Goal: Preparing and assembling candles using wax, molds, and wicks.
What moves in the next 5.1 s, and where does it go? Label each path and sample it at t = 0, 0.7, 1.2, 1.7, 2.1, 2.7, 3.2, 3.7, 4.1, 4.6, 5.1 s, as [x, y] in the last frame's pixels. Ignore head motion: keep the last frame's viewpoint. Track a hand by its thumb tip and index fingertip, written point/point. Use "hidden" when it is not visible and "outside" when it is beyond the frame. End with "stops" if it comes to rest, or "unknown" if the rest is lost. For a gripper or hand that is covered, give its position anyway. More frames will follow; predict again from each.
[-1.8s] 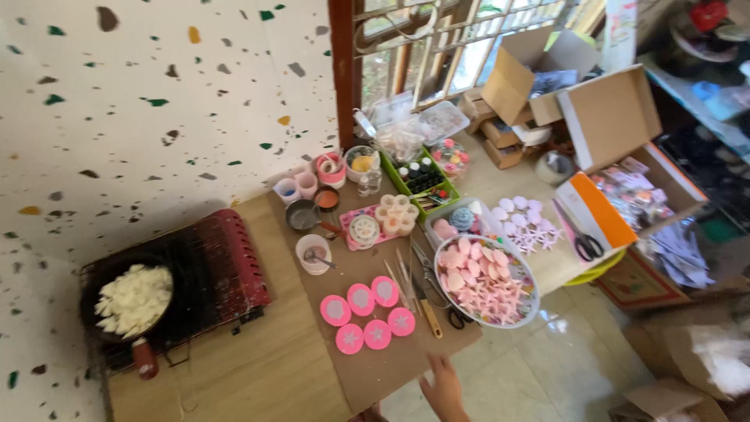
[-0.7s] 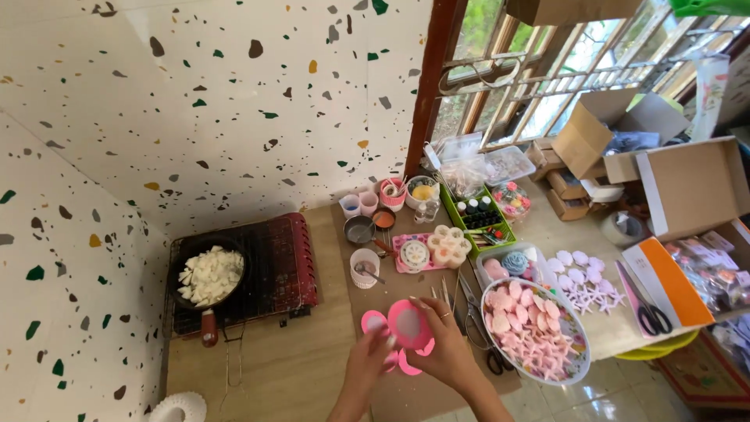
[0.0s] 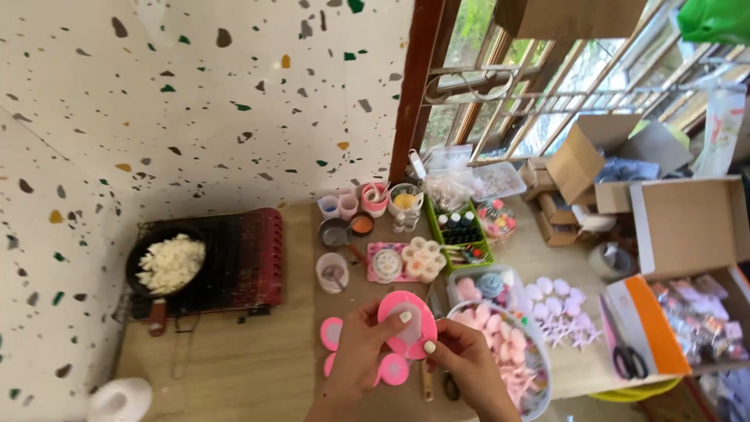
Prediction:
pink silicone shell mold: [407, 325] [464, 303] [458, 307] [458, 308] [460, 306] [454, 310] [447, 316] [439, 322] [412, 319] [340, 350] [335, 372]
lilac wax shell: [405, 324] [466, 301] [460, 304] [462, 306] [463, 304] [455, 308] [455, 311] [476, 287] [516, 295] [572, 307] [562, 291]
left hand: [403, 315]/[404, 306] [439, 290]/[444, 288] [431, 291]/[441, 288] [451, 294]/[453, 295] [432, 281]/[448, 288] [427, 279]/[443, 285] [429, 294]/[437, 300] [424, 296]/[433, 301] [411, 310]/[410, 305] [342, 356]/[343, 357] [345, 378]/[336, 373]
right hand: [427, 342]/[420, 334] [488, 288]/[472, 283] [485, 284]/[466, 281] [476, 299]/[465, 298] [483, 320]/[469, 307] [474, 331]/[467, 306] [464, 335]/[463, 309] [486, 296]/[478, 287] [521, 316]/[515, 303] [562, 317]/[572, 307] [551, 312]/[560, 301]

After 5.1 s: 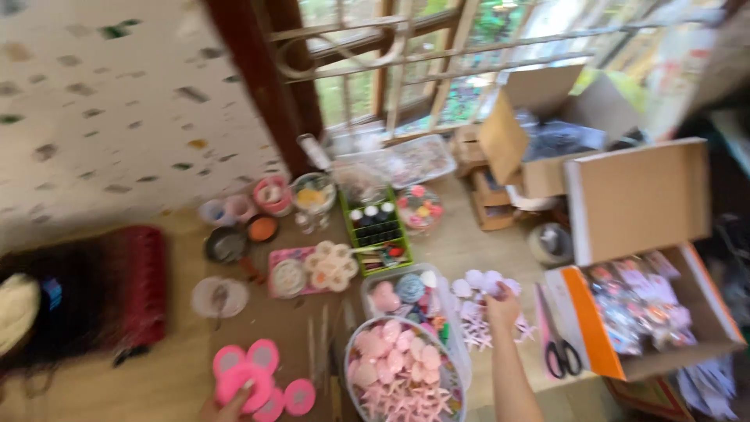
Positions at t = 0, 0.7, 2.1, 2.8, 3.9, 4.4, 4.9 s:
pink silicone shell mold: [244, 388] [302, 326] [268, 345] stops
pink silicone shell mold: [262, 356] [262, 356] [278, 397] [275, 421] [267, 392] [263, 403] [299, 377]
lilac wax shell: [262, 355] hidden [302, 375] [314, 383] [317, 348] [333, 354] [379, 318]
left hand: [253, 394]/[249, 386] [302, 328]/[290, 310] [245, 384]/[268, 377] outside/[256, 369] [280, 370]/[285, 344] [288, 379]/[293, 347] [298, 367]/[302, 345]
right hand: [487, 295]/[498, 281] [525, 352]/[536, 338] [301, 396]/[299, 384] [317, 358]/[313, 356] [282, 410]/[294, 367] [302, 394]/[316, 367] [399, 333]/[384, 326]

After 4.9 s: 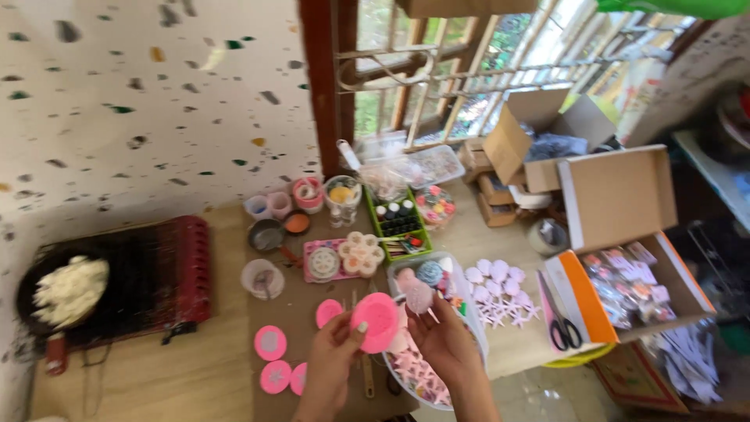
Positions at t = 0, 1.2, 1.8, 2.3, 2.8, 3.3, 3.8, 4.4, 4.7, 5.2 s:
pink silicone shell mold: [375, 322] [295, 333] [298, 322] stops
pink silicone shell mold: [270, 342] [270, 342] [252, 345] [236, 353] [272, 351] [286, 362] [285, 362] [278, 348] [290, 343] [300, 354]
lilac wax shell: [270, 342] hidden [265, 346] [254, 350] [292, 343] [302, 355] [296, 356] [287, 340] [296, 340] [309, 348]
left hand: [360, 328]/[358, 313] [291, 339]/[280, 333] [288, 357]/[255, 332] [284, 355]/[241, 336] [305, 360]/[267, 324] [288, 346]/[301, 335] [288, 368]/[296, 348] [290, 347]/[295, 338] [294, 347]/[299, 334] [301, 357]/[305, 344]
right hand: [443, 299]/[429, 295] [504, 309]/[507, 303] [523, 322]/[528, 320] [392, 303]/[393, 292] [326, 337]/[323, 335] [335, 351]/[323, 336] [333, 321]/[317, 324] [309, 355]/[315, 311] [304, 366]/[313, 320] [316, 363]/[324, 325]

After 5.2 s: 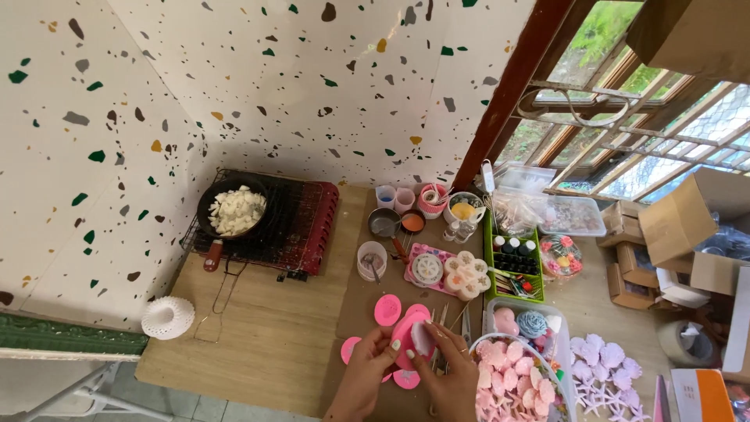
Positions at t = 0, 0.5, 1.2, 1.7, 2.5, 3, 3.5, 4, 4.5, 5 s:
pink silicone shell mold: [410, 340] [408, 333] [333, 314] [344, 317] [354, 305] [351, 290] stops
lilac wax shell: [421, 339] [461, 323] [587, 382] hidden hidden hidden hidden hidden hidden hidden
translucent measuring cup: [371, 260] [371, 260] [371, 260] [371, 260] [371, 260] [359, 245] [370, 243] [368, 237] [359, 232] [345, 266]
metal spoon: [374, 270] [374, 270] [374, 270] [374, 270] [374, 270] [368, 269] [412, 292] [410, 283] stops
leftover lilac wax: [371, 263] [371, 263] [371, 263] [371, 263] [371, 263] [359, 246] [369, 248] [368, 244] [360, 236] [351, 257]
left hand: [397, 342]/[402, 332] [391, 337]/[393, 329] [325, 317]/[321, 314] [335, 321]/[328, 313] [341, 304]/[338, 303] [373, 281]/[362, 242] [373, 269]/[373, 259] [369, 258]/[365, 256] [349, 254]/[351, 239] [371, 309]/[355, 238]
right hand: [411, 354]/[430, 324] [476, 333]/[464, 326] [590, 390]/[586, 389] [573, 390]/[576, 385] [417, 319]/[420, 304] [395, 307]/[396, 295] [433, 317]/[437, 314] [358, 271]/[386, 247] [367, 280]/[393, 250] [400, 290]/[400, 271]

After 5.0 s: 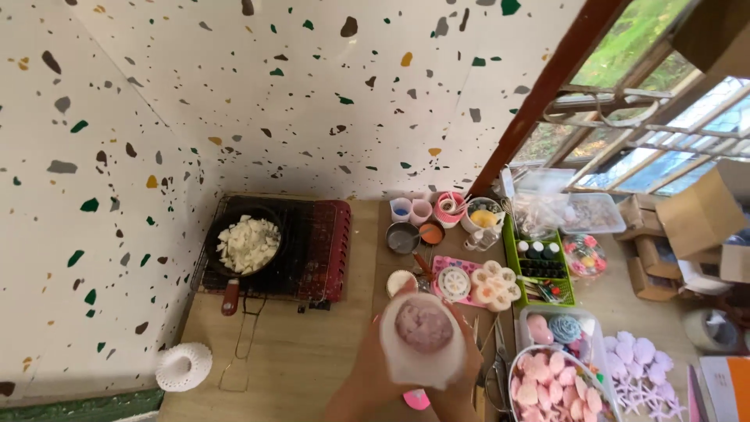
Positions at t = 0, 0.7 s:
translucent measuring cup: [422, 339] [407, 402]
leftover lilac wax: [423, 325] [396, 389]
left hand: [439, 372]/[407, 289] [411, 402]/[394, 353]
right hand: [455, 337]/[446, 311] outside/[412, 366]

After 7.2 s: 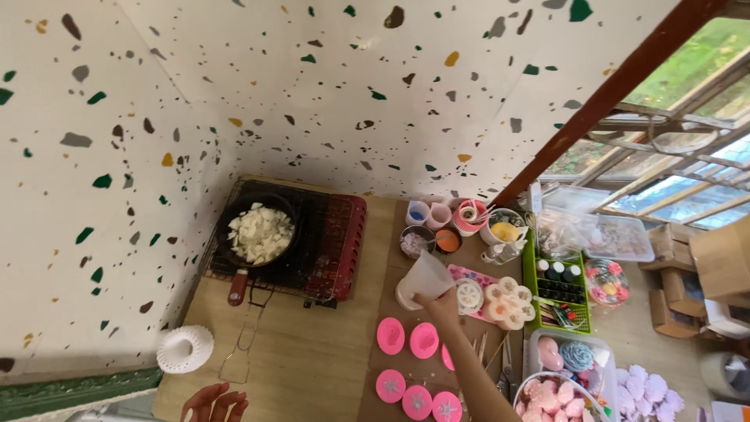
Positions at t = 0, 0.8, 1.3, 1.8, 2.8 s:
translucent measuring cup: [427, 280] [411, 282] [418, 283] stops
left hand: [190, 412]/[214, 395] [191, 409]/[210, 395] [186, 400]/[204, 389] [203, 411]/[217, 402] [250, 285]/[244, 286]
right hand: [420, 294]/[432, 277] [410, 306]/[427, 275] [454, 319]/[464, 308] [464, 332]/[469, 326] [272, 247]/[268, 239]

